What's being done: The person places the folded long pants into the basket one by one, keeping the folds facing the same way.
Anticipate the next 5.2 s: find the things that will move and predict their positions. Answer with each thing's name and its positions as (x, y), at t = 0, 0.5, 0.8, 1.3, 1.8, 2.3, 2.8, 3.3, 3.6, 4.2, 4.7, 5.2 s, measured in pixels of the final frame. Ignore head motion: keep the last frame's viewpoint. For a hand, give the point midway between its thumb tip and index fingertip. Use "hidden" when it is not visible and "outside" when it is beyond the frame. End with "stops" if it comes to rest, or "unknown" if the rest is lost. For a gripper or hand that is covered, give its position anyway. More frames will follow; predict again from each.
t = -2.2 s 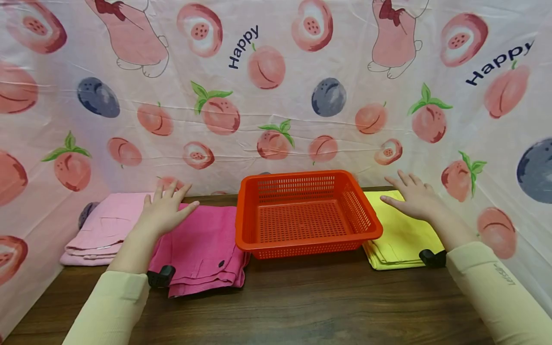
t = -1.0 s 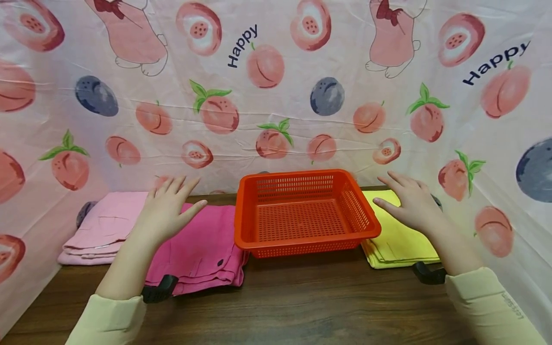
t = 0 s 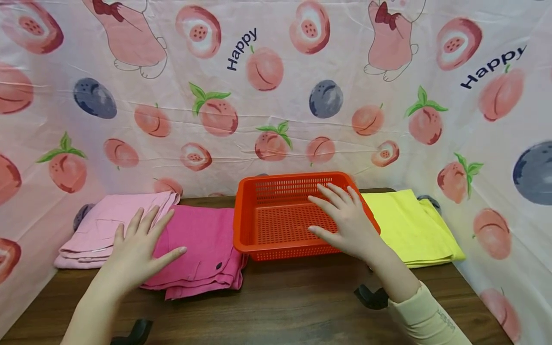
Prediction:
folded hot pink pants: (198, 249) (198, 249) (198, 249) (198, 249) (198, 249) (198, 249) (198, 249) (198, 249) (194, 244) (192, 240) (185, 237) (168, 242)
left hand: (172, 227) (172, 236) (173, 240) (174, 247) (179, 261) (183, 275) (183, 276) (185, 272) (186, 272) (176, 261) (169, 250) (156, 244)
right hand: (298, 212) (251, 238) (228, 250) (204, 270) (197, 277) (195, 282) (202, 275) (203, 273) (203, 272) (196, 265) (193, 258) (187, 254)

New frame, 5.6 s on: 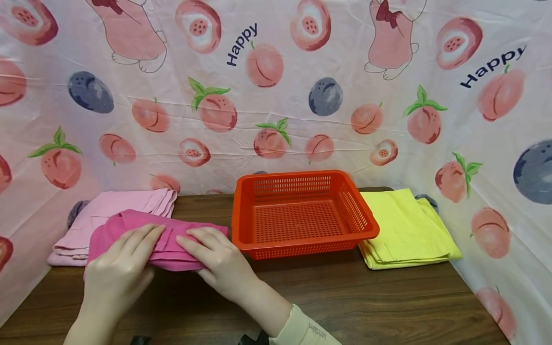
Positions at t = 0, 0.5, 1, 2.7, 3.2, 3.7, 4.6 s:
folded hot pink pants: (159, 238) (150, 230) (152, 212) (180, 218) (182, 228) (200, 220) (216, 211)
left hand: (143, 239) (134, 228) (141, 205) (123, 197) unknown
right hand: (179, 250) (171, 243) (168, 233) (225, 208) (225, 214) (239, 212) (263, 203)

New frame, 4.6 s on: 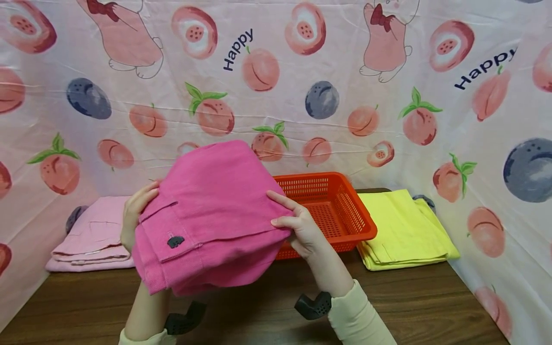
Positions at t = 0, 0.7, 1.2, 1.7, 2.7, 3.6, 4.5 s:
folded hot pink pants: (211, 214) (226, 208) (231, 204) (239, 198) (263, 194) (277, 197) (286, 204)
right hand: (259, 205) (272, 199) (278, 196) (283, 193) (300, 188) (315, 186) (316, 192)

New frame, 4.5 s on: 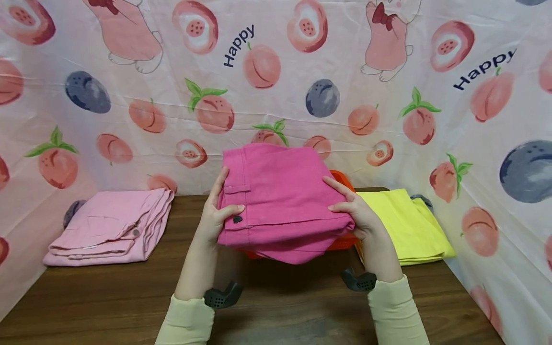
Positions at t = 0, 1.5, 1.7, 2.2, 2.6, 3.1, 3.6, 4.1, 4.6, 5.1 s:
folded hot pink pants: (285, 200) (300, 191) (302, 190) (302, 193) (299, 197) (297, 200) (296, 202) (297, 203) (295, 206) (295, 209)
left hand: (226, 185) (258, 186) (261, 184) (261, 184) (260, 190) (259, 196) (259, 201) (259, 207) (259, 214) (257, 219)
right hand: (315, 190) (328, 181) (330, 180) (327, 182) (324, 189) (321, 195) (320, 199) (319, 204) (317, 211) (317, 216)

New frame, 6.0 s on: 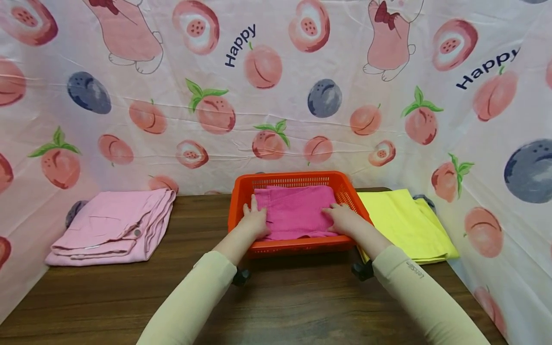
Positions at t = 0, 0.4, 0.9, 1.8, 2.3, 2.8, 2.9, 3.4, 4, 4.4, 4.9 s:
left hand: (259, 219) (264, 223) (264, 224) (269, 225) (270, 226) (268, 226) (268, 226) (270, 219) (270, 213) (277, 215) (278, 213)
right hand: (313, 220) (312, 222) (311, 223) (303, 221) (303, 223) (306, 221) (308, 220) (315, 216) (321, 213) (327, 211) (336, 213)

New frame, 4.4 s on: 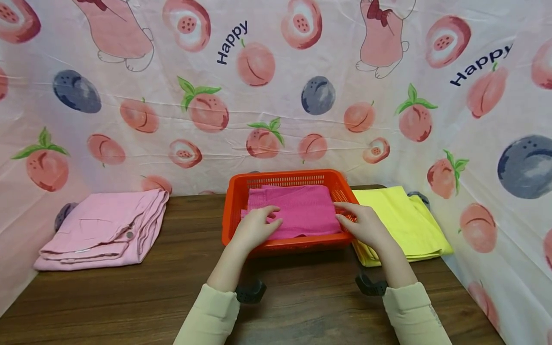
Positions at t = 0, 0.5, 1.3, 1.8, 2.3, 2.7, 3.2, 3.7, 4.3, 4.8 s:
left hand: (273, 215) (273, 213) (316, 222) (340, 232) (363, 246) (383, 262) (386, 265) (381, 260) (380, 254) (382, 253)
right hand: (323, 210) (332, 212) (356, 218) (370, 226) (384, 240) (394, 244) (397, 246) stops

